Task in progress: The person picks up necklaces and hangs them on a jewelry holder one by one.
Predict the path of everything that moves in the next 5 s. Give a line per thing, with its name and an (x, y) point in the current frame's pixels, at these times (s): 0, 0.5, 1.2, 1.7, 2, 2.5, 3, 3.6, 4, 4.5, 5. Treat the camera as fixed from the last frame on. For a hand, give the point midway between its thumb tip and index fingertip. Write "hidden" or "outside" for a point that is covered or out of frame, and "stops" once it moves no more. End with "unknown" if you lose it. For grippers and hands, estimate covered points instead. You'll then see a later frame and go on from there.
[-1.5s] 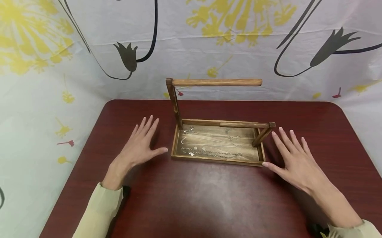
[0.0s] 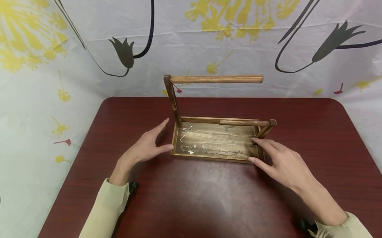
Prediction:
left hand: (174, 133) (178, 139) stops
right hand: (256, 149) (252, 148) (244, 149) (240, 149) (237, 149) (232, 149) (229, 150) stops

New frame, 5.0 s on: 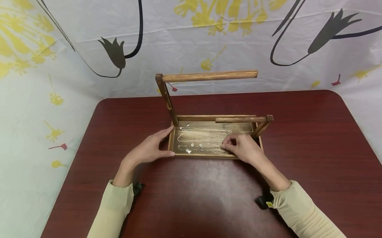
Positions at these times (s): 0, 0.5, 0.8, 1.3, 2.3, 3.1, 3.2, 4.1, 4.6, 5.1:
silver chain-link necklace with pendant: (207, 149) (207, 149) (209, 149) (210, 148) (214, 149) (220, 145) (222, 145) (233, 137) (235, 135) (249, 137)
right hand: (227, 146) (227, 144) (227, 142) (227, 141) (227, 142) (231, 138) (232, 136) (244, 127) (250, 128) (267, 126)

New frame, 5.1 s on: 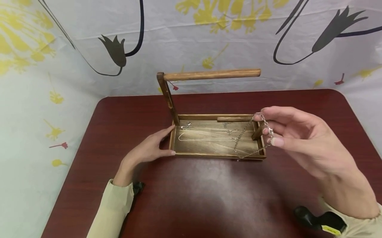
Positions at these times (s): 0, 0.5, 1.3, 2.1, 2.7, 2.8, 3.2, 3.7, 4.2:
silver chain-link necklace with pendant: (253, 138) (277, 133) (296, 120) (300, 109) (291, 102) (291, 103) (283, 97) (271, 90) (264, 89)
right hand: (271, 127) (295, 123) (323, 103) (329, 87) (317, 80) (315, 79) (307, 73) (294, 66) (280, 66)

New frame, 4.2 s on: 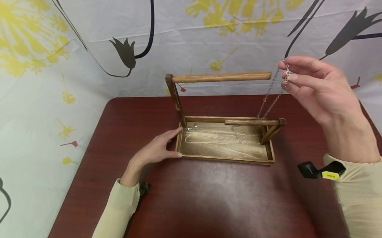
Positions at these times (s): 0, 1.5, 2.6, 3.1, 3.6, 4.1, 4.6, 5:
silver chain-link necklace with pendant: (274, 93) (252, 92) (229, 96) (222, 96) (212, 100) (204, 101) (200, 102) (193, 105)
right hand: (292, 68) (266, 64) (237, 73) (224, 75) (217, 76) (206, 77) (197, 82) (194, 87)

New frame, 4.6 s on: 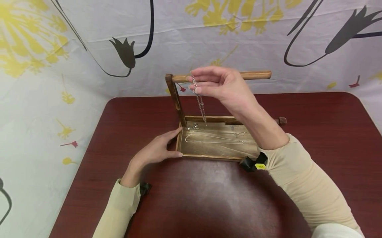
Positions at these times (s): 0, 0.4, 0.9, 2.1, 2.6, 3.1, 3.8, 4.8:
right hand: (197, 81) (194, 86) (196, 90) (209, 96) (223, 97) (232, 98) (245, 101) (260, 109)

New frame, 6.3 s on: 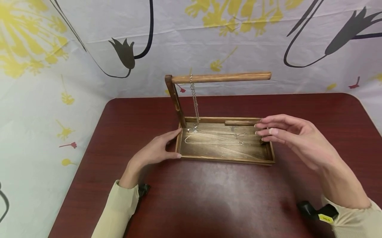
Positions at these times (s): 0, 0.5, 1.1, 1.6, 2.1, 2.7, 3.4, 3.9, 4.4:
right hand: (270, 128) (265, 134) (258, 137) (255, 138) (251, 139) (248, 140) (242, 142) (240, 142) (239, 143)

